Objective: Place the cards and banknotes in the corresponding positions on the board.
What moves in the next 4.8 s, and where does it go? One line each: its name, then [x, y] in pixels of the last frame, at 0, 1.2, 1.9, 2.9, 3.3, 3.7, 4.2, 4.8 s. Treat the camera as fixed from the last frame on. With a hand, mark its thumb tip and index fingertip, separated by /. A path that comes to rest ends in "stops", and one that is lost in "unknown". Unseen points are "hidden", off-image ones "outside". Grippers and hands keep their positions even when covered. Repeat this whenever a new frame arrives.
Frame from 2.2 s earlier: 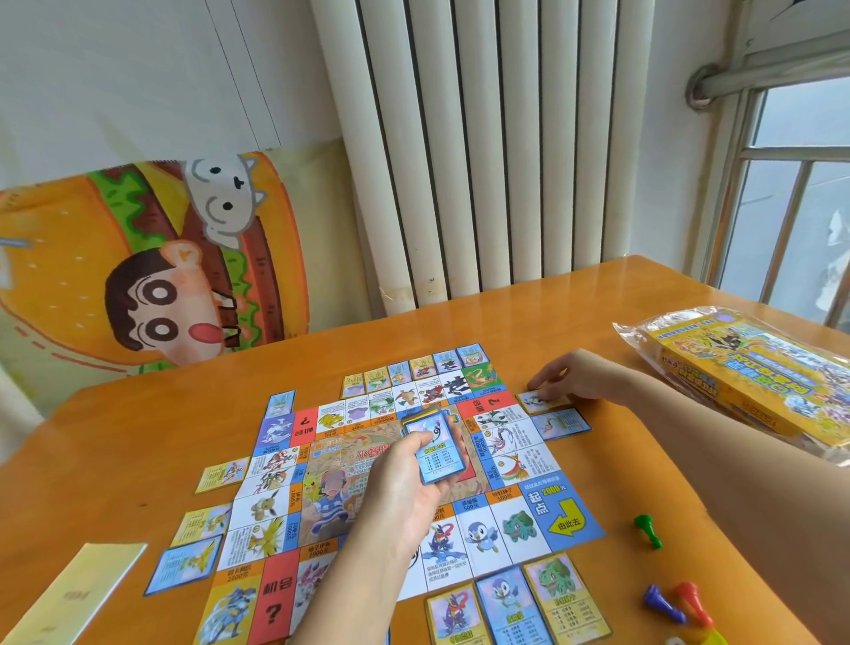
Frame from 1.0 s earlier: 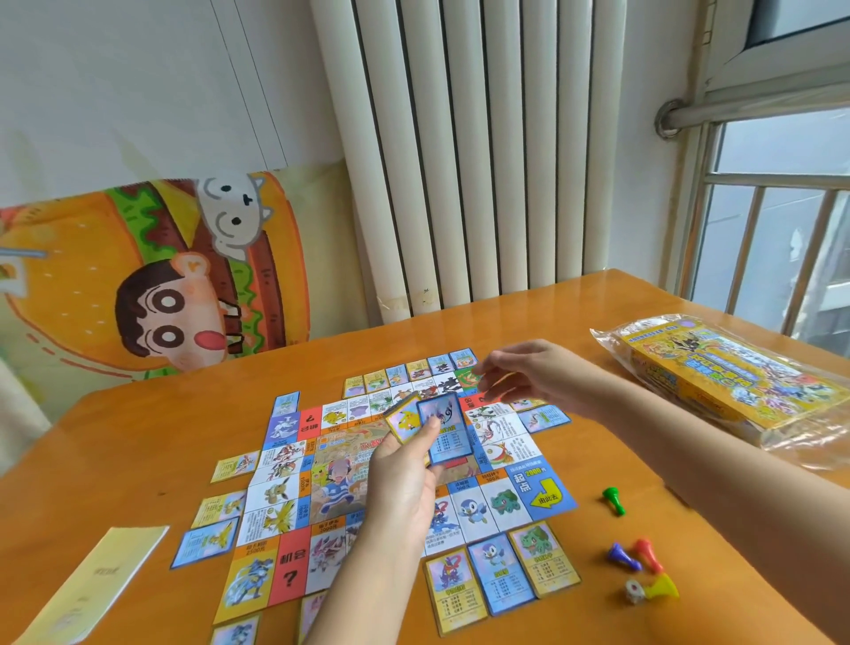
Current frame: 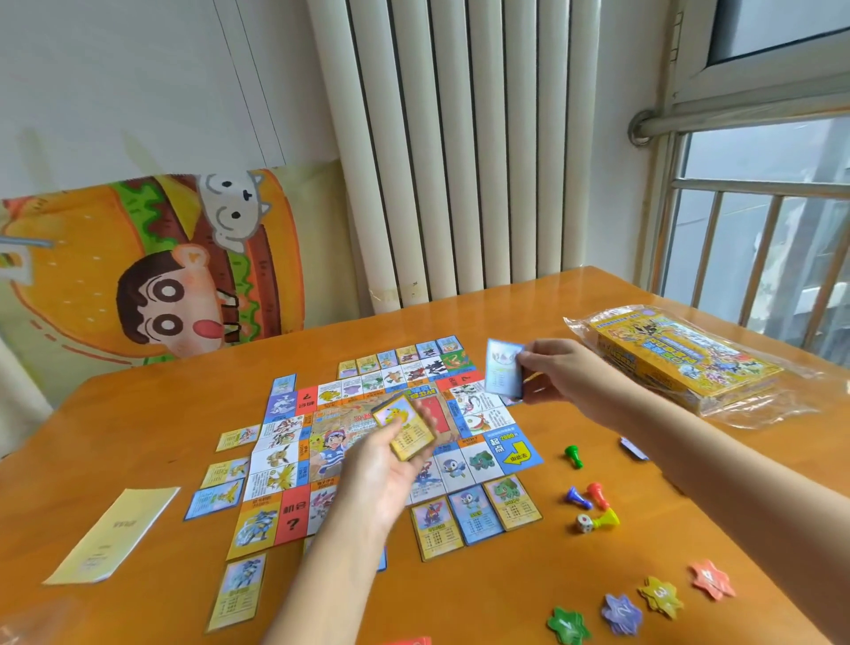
blue card with chandelier creature: [503, 368] [408, 534] stops
yellow card with yellow creature: [404, 427] [307, 549] [305, 568] [339, 457] [356, 465] [317, 375] [302, 329] [305, 355]
blue card with colorful creature: hidden hidden [310, 510] [212, 497] [219, 497] [235, 449] [229, 383] [217, 405]
blue card with orange creature: hidden hidden hidden [170, 515] [183, 509] [207, 436] [213, 398] hidden
left hand: [410, 419]/[420, 407] [329, 535]/[345, 531] [350, 533]/[341, 509] [218, 488]/[209, 491] [228, 487]/[223, 490] [235, 449]/[234, 443] [233, 388]/[237, 387] [222, 405]/[228, 400]
right hand: [515, 359]/[510, 370] [397, 518]/[411, 500] [339, 507]/[335, 479] [399, 425]/[402, 441] [404, 426]/[401, 403] [363, 362]/[361, 359] [342, 336]/[323, 303] [329, 361]/[324, 343]

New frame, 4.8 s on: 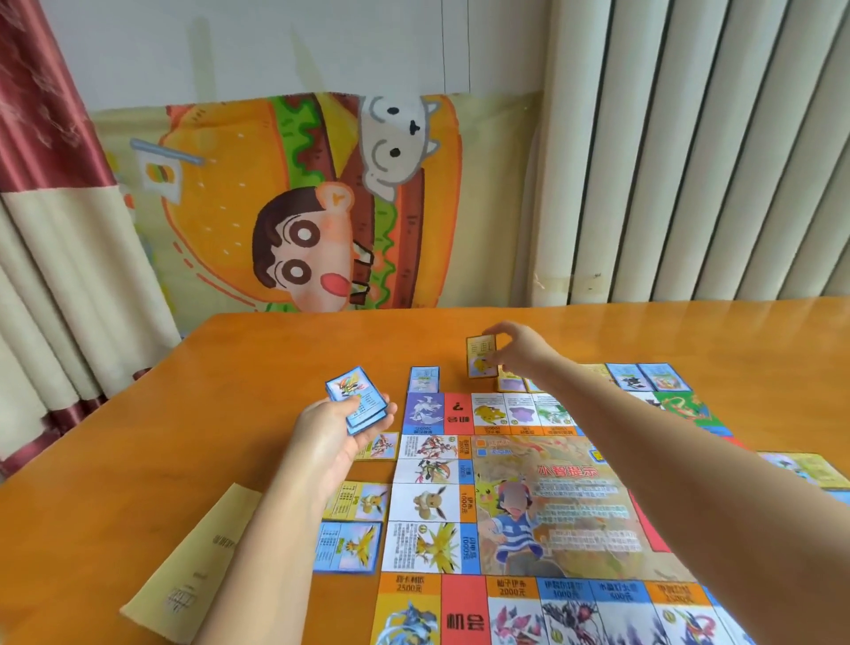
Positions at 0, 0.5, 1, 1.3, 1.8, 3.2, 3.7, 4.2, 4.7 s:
yellow card with yellow creature: [482, 355] [485, 366] [486, 373] [486, 377] stops
blue card with colorful creature: [356, 398] [369, 393] [375, 392] [377, 394] [419, 365] [476, 457] [438, 438] [439, 443] [376, 452]
blue card with orange creature: hidden hidden hidden hidden [385, 363] [331, 489] [322, 491] [339, 501] [298, 487]
left hand: [361, 399]/[371, 395] [374, 394]/[388, 390] [379, 393]/[393, 389] [382, 394]/[395, 390] [422, 373]/[424, 362] [319, 477]/[338, 504] [317, 478]/[314, 524] [329, 484]/[329, 515] [283, 480]/[299, 503]
right hand: [489, 362]/[483, 335] [495, 364]/[480, 345] [493, 375]/[482, 355] [491, 378]/[490, 356] [509, 349]/[502, 348] [500, 472]/[493, 454] [460, 437]/[463, 433] [422, 399]/[407, 399] [390, 420]/[391, 421]

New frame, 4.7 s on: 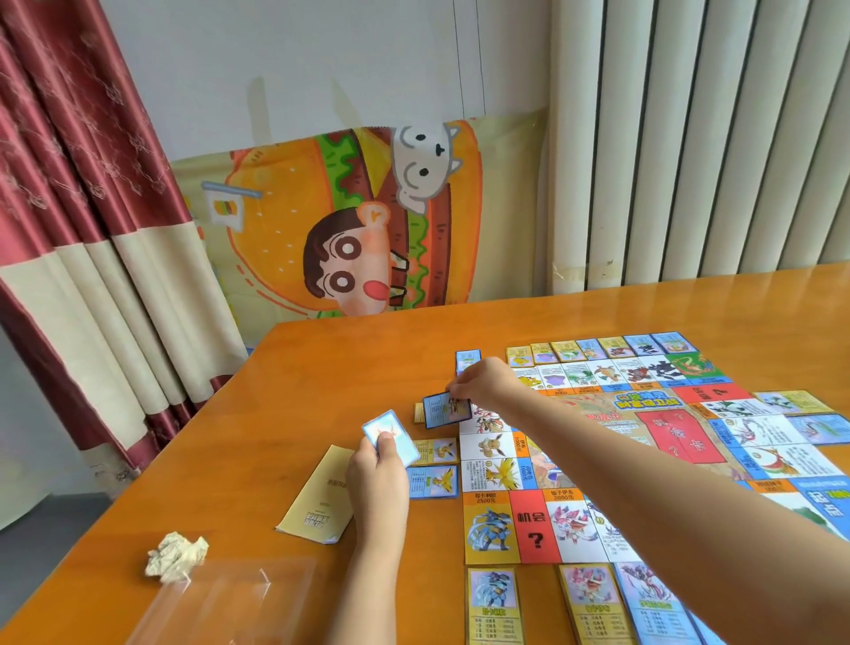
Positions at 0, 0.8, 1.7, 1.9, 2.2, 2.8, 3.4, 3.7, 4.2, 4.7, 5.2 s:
blue card with colorful creature: [446, 408] [435, 422] [432, 428] stops
blue card with orange creature: [390, 438] [398, 441] [399, 443] [398, 442] [398, 442] [399, 442] [445, 403] [590, 418] outside outside outside
left hand: [380, 432]/[392, 450] [385, 434]/[392, 452] [386, 435]/[390, 449] [386, 435]/[389, 449] [387, 435]/[390, 449] [387, 434]/[390, 447] [455, 396]/[463, 411] [578, 414]/[574, 398] outside [816, 439]/[800, 405] [803, 451]/[753, 420]
right hand: [451, 388]/[450, 390] [442, 404]/[448, 405] [438, 428]/[433, 418] [436, 430]/[433, 419] [431, 433]/[429, 419] [426, 440]/[421, 423] [497, 364]/[489, 377] [649, 353]/[626, 375] outside outside outside

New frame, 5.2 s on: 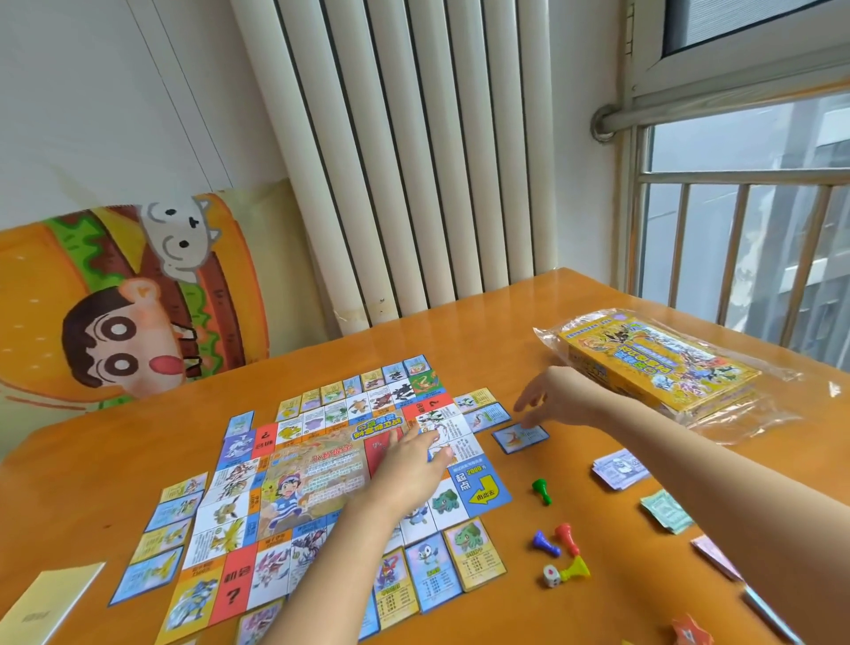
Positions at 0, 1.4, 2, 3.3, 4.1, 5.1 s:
blue card with orange creature: [519, 435] [498, 440] stops
green pawn: [542, 491] [542, 491] [575, 496] [472, 464] stops
blue pawn: [546, 544] [546, 544] [543, 539] [462, 464] stops
yellow pawn: [575, 571] [575, 571] [575, 571] [575, 571] [576, 566] [517, 516]
red pawn: [567, 539] [567, 539] [567, 539] [567, 539] [567, 539] [572, 561]
left hand: [449, 445]/[435, 425] [499, 493]/[518, 480] [544, 530]/[556, 517] [462, 466]/[461, 462] [576, 565]/[561, 533] [514, 514]/[509, 515]
right hand: [519, 426]/[517, 412] [582, 467]/[516, 476] [579, 499]/[556, 499] [476, 466]/[475, 454] [607, 490]/[551, 500] [584, 571]/[545, 548]

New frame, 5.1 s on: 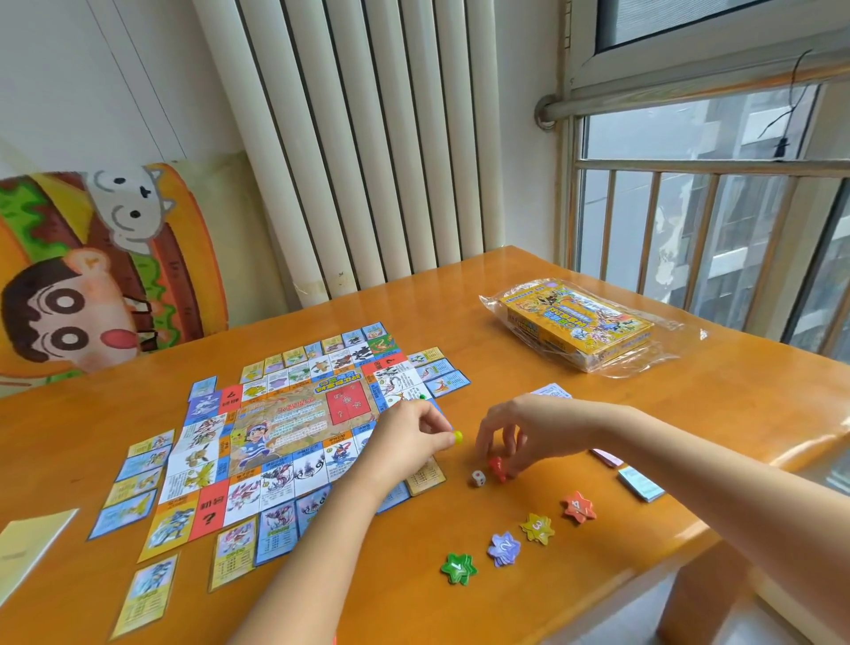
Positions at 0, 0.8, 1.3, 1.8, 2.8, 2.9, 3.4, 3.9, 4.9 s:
yellow pawn: [456, 436] [430, 422] [416, 414] stops
red pawn: [498, 467] [502, 457] [460, 431] [428, 412] stops
stack of purple banknotes: [551, 392] [551, 392] [551, 392] [551, 392] [551, 392] [551, 392] [551, 392] [528, 408] [398, 582]
stack of red chance cards: hidden hidden hidden hidden [302, 636] [302, 636] [302, 636] [302, 636] outside
left hand: [453, 435]/[449, 434] [416, 416]/[412, 416] [421, 419]/[412, 423] [417, 420]/[411, 426] [409, 428]/[413, 417] [410, 430]/[415, 417] [435, 420]/[437, 402] [488, 444]/[485, 431] [328, 574]/[354, 565]
right hand: [506, 471]/[477, 458] [503, 464]/[491, 457] [437, 411]/[437, 405] [436, 411]/[435, 399] [426, 429]/[431, 418] [423, 431]/[429, 419] [491, 401]/[482, 384] [532, 407]/[535, 404] [398, 566]/[407, 553]

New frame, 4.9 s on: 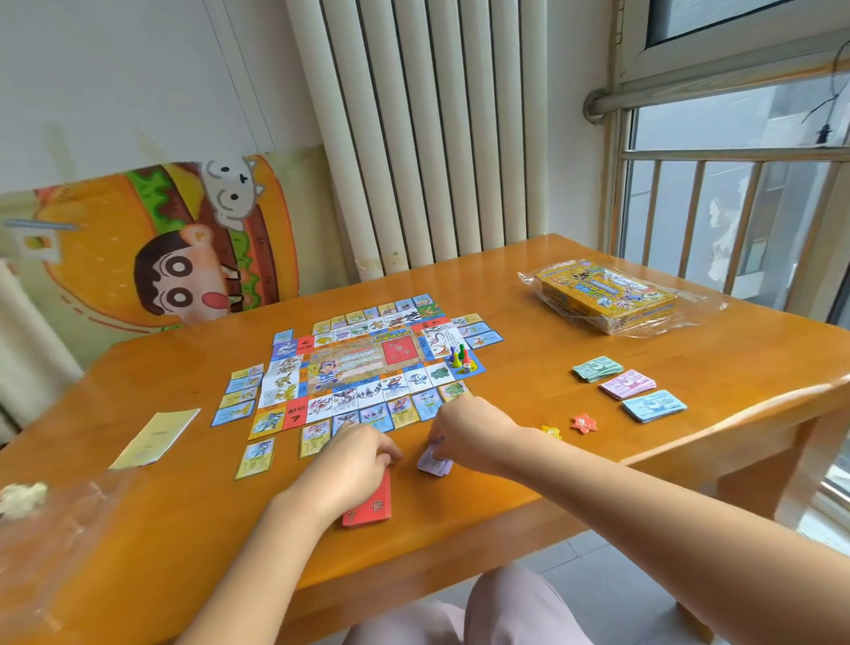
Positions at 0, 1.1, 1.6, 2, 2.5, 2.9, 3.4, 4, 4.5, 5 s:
stack of purple banknotes: [436, 460] [439, 530] [434, 502] [437, 465] [467, 396] [512, 353] [502, 340] stops
stack of red chance cards: [369, 499] [371, 518] [369, 525] [368, 558] [342, 456] [384, 341] [396, 327] stops
left hand: [385, 445]/[403, 446] [394, 474]/[387, 452] [412, 565]/[386, 454] [419, 550]/[398, 480] [369, 415]/[381, 416] [410, 359]/[386, 337] [402, 356]/[403, 336] [410, 358]/[415, 341] stops
right hand: [436, 451]/[443, 447] [424, 527]/[419, 513] [421, 497]/[419, 486] [425, 468]/[420, 456] [458, 396]/[452, 390] [509, 356]/[522, 362] [504, 340]/[513, 344] stops

